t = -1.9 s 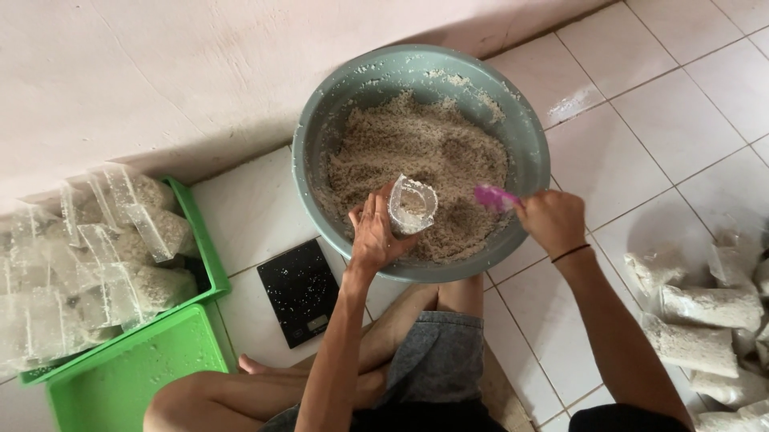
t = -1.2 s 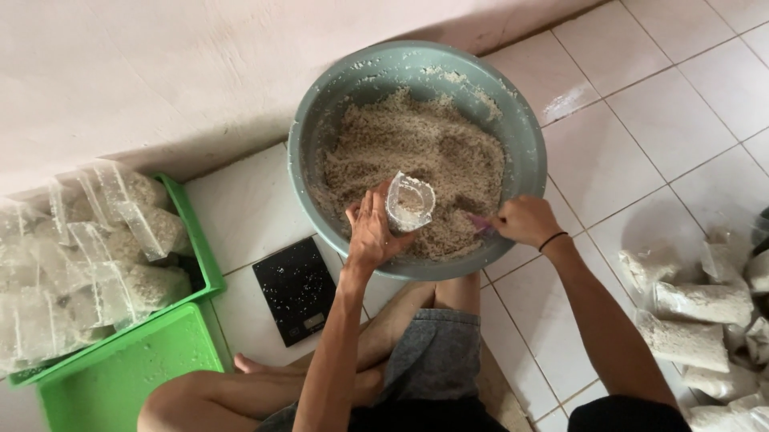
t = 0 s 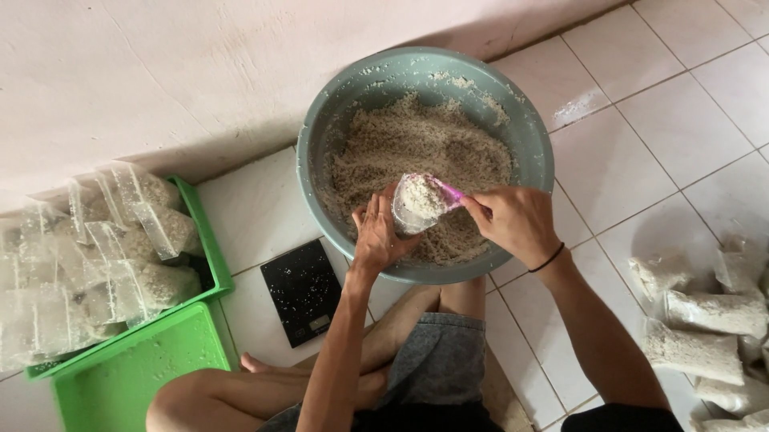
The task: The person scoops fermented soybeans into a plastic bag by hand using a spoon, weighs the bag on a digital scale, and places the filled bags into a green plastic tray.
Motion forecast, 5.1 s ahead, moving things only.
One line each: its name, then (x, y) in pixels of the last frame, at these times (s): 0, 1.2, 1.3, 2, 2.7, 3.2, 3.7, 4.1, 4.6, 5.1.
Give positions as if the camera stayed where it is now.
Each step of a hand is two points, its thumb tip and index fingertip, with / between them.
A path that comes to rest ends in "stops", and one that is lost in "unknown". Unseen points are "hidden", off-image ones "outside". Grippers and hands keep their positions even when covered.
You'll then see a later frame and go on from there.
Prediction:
clear plastic bag of soybeans: (417, 205) (415, 207) (416, 207) (415, 206) (414, 205) (415, 204) (399, 209) (401, 209) (401, 219) (401, 217)
pink plastic spoon: (452, 193) (442, 193) (444, 194) (447, 192) (495, 177) (470, 262) stops
left hand: (422, 238)/(396, 183) (420, 240)/(395, 183) (420, 239)/(395, 182) (421, 239)/(395, 183) (420, 239)/(393, 183) (419, 240)/(394, 185) (371, 195)/(387, 188) (370, 197)/(372, 195) (370, 206)/(371, 207) (378, 209)/(376, 206)
right hand: (466, 200)/(482, 215) (463, 207)/(472, 204) (463, 208)/(472, 204) (469, 204)/(475, 199) (514, 188)/(521, 194) (460, 213)/(455, 205) (415, 220)/(423, 219) (432, 207)/(435, 209) (429, 213)/(436, 218) (400, 201)/(387, 187)

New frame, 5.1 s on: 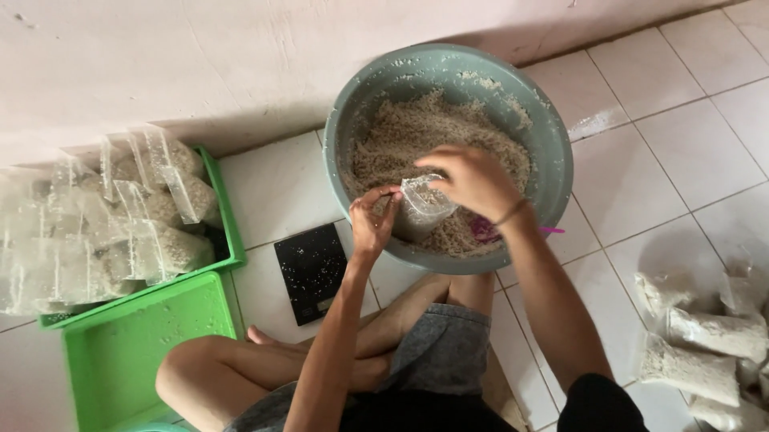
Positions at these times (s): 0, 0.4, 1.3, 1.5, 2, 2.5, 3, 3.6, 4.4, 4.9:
clear plastic bag of soybeans: (425, 202) (422, 208) (430, 207) (431, 209) (432, 207) (433, 207) (432, 207) (415, 213) (425, 211) (426, 210)
right hand: (427, 185)/(416, 171) (408, 187)/(407, 187) (439, 187)/(446, 202) (452, 195)/(461, 210) (467, 196)/(461, 188) (483, 204)/(476, 194) (484, 191)/(489, 198) (420, 201)/(421, 199) (454, 229)/(452, 224) (461, 219)/(465, 219)

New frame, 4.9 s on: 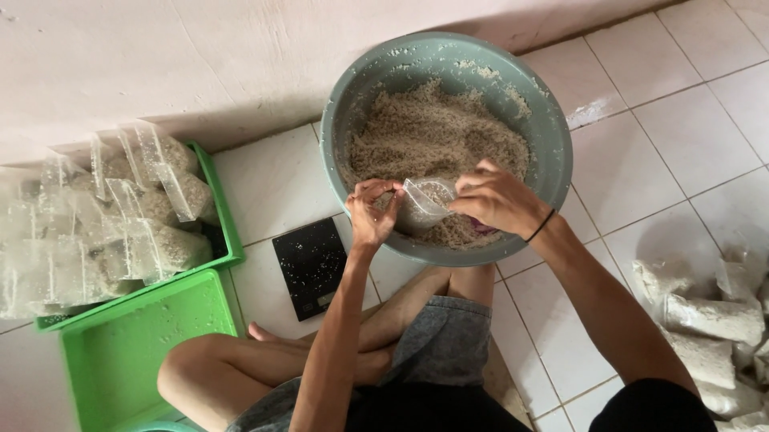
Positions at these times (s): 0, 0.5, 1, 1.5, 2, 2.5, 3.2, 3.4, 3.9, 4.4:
left hand: (399, 192)/(399, 190) (403, 194)/(401, 192) (401, 193)/(401, 191) (401, 193)/(401, 190) (403, 192)/(400, 189) (401, 192)/(399, 189) (401, 193)/(400, 190) (403, 192)/(401, 189) (398, 194)/(396, 193) (396, 205)/(392, 207)
right hand: (460, 211)/(465, 211) (463, 218)/(459, 213) (486, 182)/(495, 183) (484, 185)/(493, 175) (411, 188)/(401, 180) (413, 180)/(409, 181) (495, 195)/(492, 182) (452, 225)/(455, 214) (445, 194)/(448, 199) (439, 206)/(443, 206)

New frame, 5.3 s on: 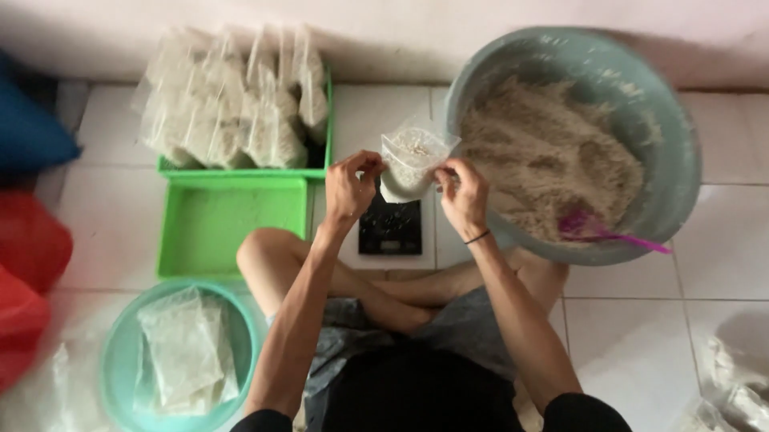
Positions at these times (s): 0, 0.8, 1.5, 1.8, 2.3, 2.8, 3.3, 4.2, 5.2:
clear plastic bag of soybeans: (411, 162) (399, 195) (399, 196) (399, 196) (399, 196) (399, 196) (399, 196) (403, 196) (546, 186)
left hand: (382, 163)/(382, 168) (375, 192)/(377, 193) (354, 206)/(363, 197) (355, 214)/(363, 208) (357, 214)/(363, 210) (357, 214)/(363, 212) (357, 214)/(355, 196) (379, 187)/(381, 188) (532, 175)/(532, 170)
right hand: (438, 169)/(441, 165) (420, 198)/(420, 196) (442, 211)/(441, 204) (435, 214)/(434, 209) (432, 217)/(430, 213) (428, 218)/(427, 213) (427, 218)/(425, 213) (423, 204)/(427, 205) (586, 211)/(596, 198)

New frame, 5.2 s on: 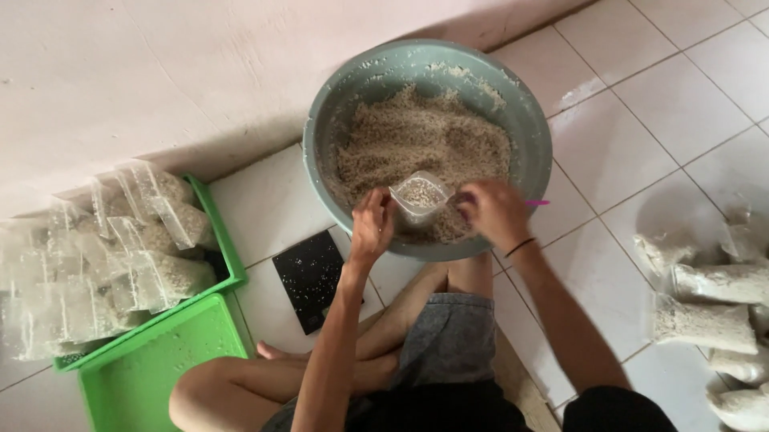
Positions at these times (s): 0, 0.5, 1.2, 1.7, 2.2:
pink plastic spoon: (532, 204) (496, 198) (505, 184) (460, 172) (445, 182)
left hand: (395, 202)/(393, 198) (428, 224)/(383, 186) (416, 233)/(381, 190) (417, 227)/(388, 191) (415, 217)/(389, 190)
right hand: (462, 204)/(463, 189) (496, 185)/(520, 209) (525, 189)/(514, 182) (481, 170)/(479, 170) (455, 170)/(459, 179)

